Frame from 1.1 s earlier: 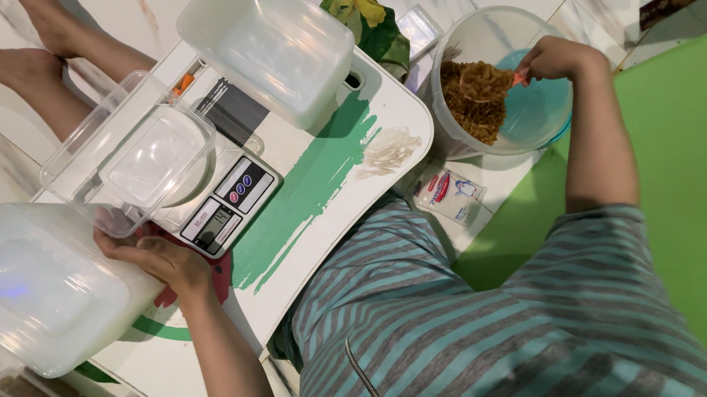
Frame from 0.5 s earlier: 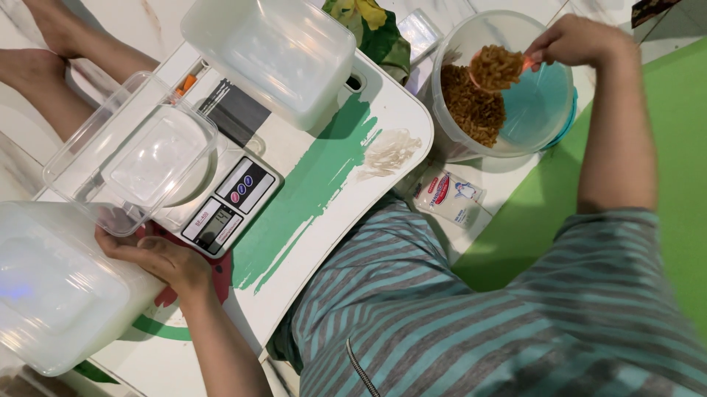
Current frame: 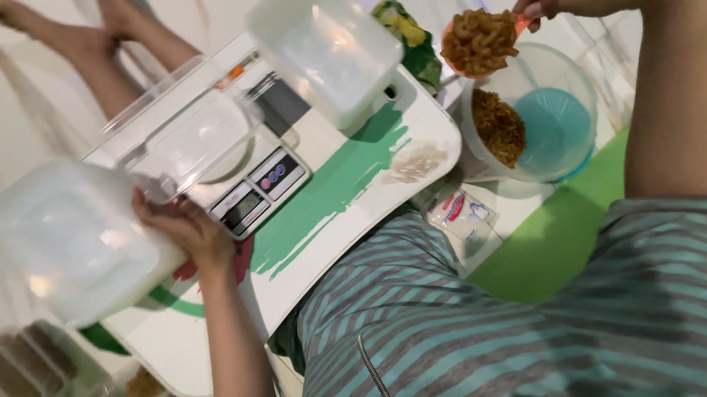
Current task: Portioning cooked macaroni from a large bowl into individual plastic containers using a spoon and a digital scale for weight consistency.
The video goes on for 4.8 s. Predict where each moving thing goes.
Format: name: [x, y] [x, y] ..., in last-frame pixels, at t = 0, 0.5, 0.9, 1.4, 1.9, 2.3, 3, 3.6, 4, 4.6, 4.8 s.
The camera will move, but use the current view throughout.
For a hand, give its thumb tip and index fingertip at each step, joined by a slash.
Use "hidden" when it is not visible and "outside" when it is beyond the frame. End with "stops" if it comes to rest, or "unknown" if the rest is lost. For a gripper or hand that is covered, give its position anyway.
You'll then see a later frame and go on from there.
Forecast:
orange plastic scoop: [422, 88] [264, 73] [228, 104] [228, 95] [203, 92] [332, 30] [435, 25] [506, 116] [501, 125] [495, 129] [495, 129]
clear rectangular plastic lid: [69, 240] [69, 240] [69, 240] [69, 240] [69, 240] [69, 240] [69, 240] [69, 240] [69, 240] [77, 254] [66, 252]
left hand: [185, 203]/[140, 193] [199, 188]/[177, 184] [200, 186]/[182, 180] [203, 184]/[153, 185] [152, 234]/[120, 188] [152, 234]/[123, 189] [165, 229]/[124, 194] [203, 228]/[147, 227] [220, 224]/[166, 226] [150, 297]/[154, 289] [147, 302]/[145, 298]

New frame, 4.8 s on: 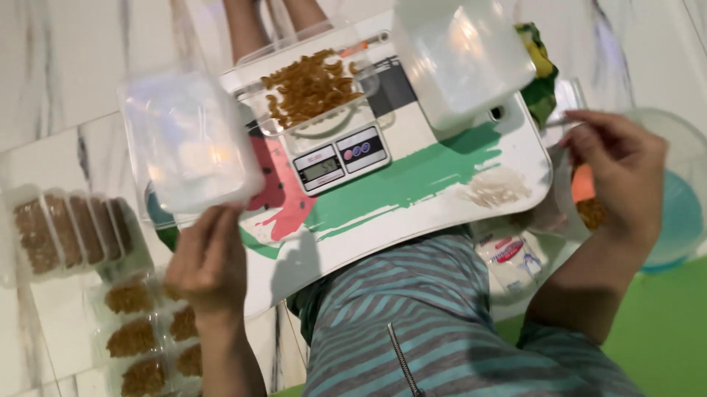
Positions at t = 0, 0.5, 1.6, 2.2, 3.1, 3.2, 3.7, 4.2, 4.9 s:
clear rectangular plastic container: [306, 84] [306, 84] [303, 87] [353, 226] [364, 233] [361, 240] outside outside [21, 247]
clear rectangular plastic lid: [180, 138] [334, 152] [302, 77] [350, 222] [362, 230] [358, 237] outside outside [11, 246]
left hand: [230, 207]/[232, 203] [293, 204]/[299, 202] [256, 102]/[245, 109] [290, 246]/[297, 253] [305, 258]/[309, 264] [295, 268]/[298, 270] outside outside outside/[8, 313]
right hand: [576, 135]/[570, 118] [413, 93]/[407, 53] [362, 58]/[359, 43] [411, 201]/[405, 181] [417, 209]/[412, 194] [417, 208]/[411, 200] [410, 216]/[402, 218] [418, 206]/[410, 213] [459, 164]/[451, 166]

